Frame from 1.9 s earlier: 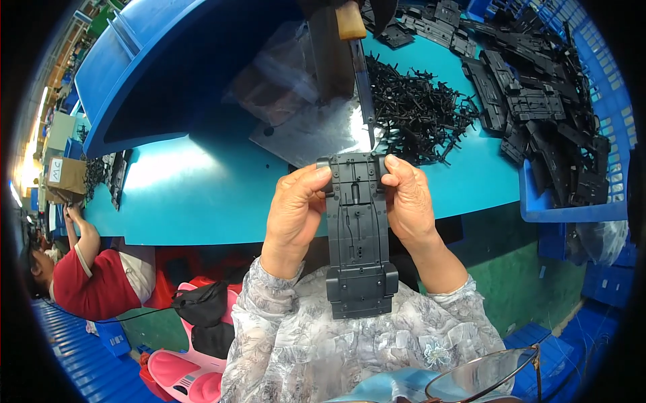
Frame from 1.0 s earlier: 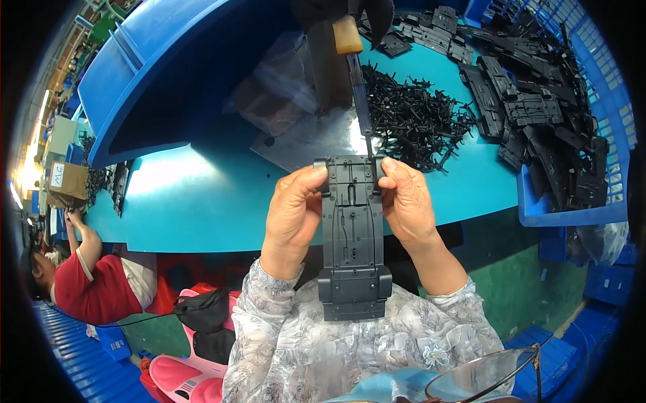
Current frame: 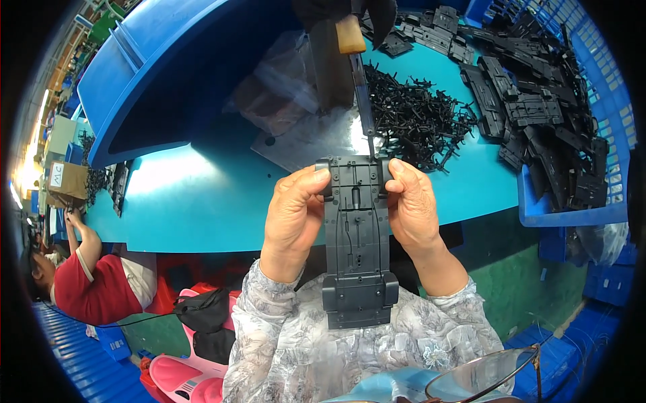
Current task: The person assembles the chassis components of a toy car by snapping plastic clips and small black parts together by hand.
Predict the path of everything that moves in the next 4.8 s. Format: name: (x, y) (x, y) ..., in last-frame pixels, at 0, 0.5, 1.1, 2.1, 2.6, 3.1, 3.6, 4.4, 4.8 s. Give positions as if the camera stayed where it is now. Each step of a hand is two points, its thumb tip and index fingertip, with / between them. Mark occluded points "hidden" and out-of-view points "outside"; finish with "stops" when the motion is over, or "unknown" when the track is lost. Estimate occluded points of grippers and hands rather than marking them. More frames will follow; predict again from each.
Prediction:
black plastic toy car chassis: (356, 241) (358, 240) (358, 241) (363, 239) (365, 238) (356, 235) (350, 227) (351, 214) (351, 213)
left hand: (323, 173)/(342, 167) (325, 174)/(345, 166) (326, 174)/(346, 166) (336, 180)/(349, 169) (345, 185)/(349, 185) (333, 174)/(349, 163) (326, 154)/(341, 157) (320, 139)/(333, 140) (320, 139)/(334, 140)
right hand: (401, 160)/(385, 174) (401, 158)/(387, 175) (401, 160)/(390, 177) (403, 160)/(392, 178) (405, 161)/(389, 174) (400, 160)/(393, 180) (397, 153)/(386, 164) (397, 133)/(385, 146) (398, 134)/(388, 146)

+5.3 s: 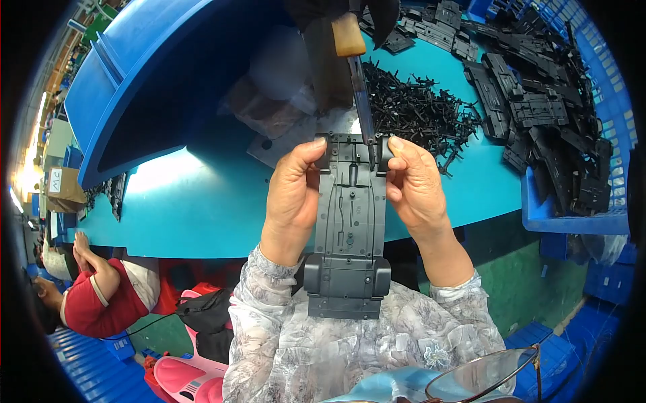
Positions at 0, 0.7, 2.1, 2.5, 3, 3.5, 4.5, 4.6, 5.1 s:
black plastic toy car chassis: (350, 222) (351, 223) (355, 224) (357, 231) (373, 241) (380, 245) stops
left hand: (319, 143)/(333, 144) (318, 144)/(332, 145) (319, 153)/(339, 153) (323, 161)/(343, 162) (344, 174)/(363, 173) (354, 176)/(372, 172) (361, 179)/(379, 175) stops
right hand: (399, 139)/(384, 149) (400, 139)/(385, 149) (398, 142)/(384, 151) (399, 153)/(388, 163) (416, 163)/(400, 172) (425, 169)/(405, 173) (433, 174)/(407, 172) stops

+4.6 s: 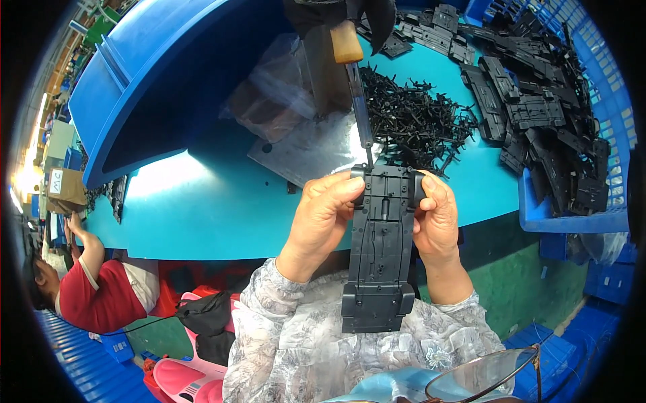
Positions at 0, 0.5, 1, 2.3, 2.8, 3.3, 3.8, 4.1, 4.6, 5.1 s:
black plastic toy car chassis: (382, 248) (382, 248) (382, 248) (383, 247) (381, 248) (378, 245) (381, 236) (387, 231) stops
left hand: (359, 181)/(377, 177) (360, 181)/(378, 177) (361, 181)/(381, 177) (358, 184)/(378, 178) (356, 183)/(377, 178) (353, 179)/(374, 178) (350, 160)/(364, 161) (351, 155)/(367, 155) (350, 150)/(369, 148) (350, 149)/(371, 147)
right hand: (430, 177)/(405, 173) (431, 178)/(406, 175) (431, 178)/(406, 174) (432, 178)/(406, 173) (432, 178)/(406, 174) (430, 176)/(404, 174) (427, 158)/(416, 171) (429, 148)/(422, 166) (432, 145)/(428, 162) (433, 144)/(427, 163)

